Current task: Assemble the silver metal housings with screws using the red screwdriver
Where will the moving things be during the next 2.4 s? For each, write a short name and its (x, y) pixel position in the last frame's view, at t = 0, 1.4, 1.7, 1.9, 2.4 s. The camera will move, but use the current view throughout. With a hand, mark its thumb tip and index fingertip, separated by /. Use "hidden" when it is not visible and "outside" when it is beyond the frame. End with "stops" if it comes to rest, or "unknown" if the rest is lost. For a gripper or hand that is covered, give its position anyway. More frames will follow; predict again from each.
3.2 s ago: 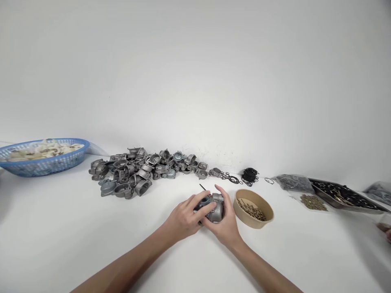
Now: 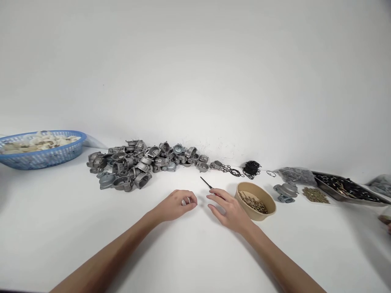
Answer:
left hand: (196, 203)/(196, 207) (213, 216)/(215, 222) (207, 207)/(207, 201) (208, 213)/(203, 186) (214, 213)/(225, 214)
right hand: (212, 205)/(207, 199) (187, 234)/(184, 205) (194, 222)/(186, 205) (201, 216)/(194, 193) (199, 226)/(191, 200)

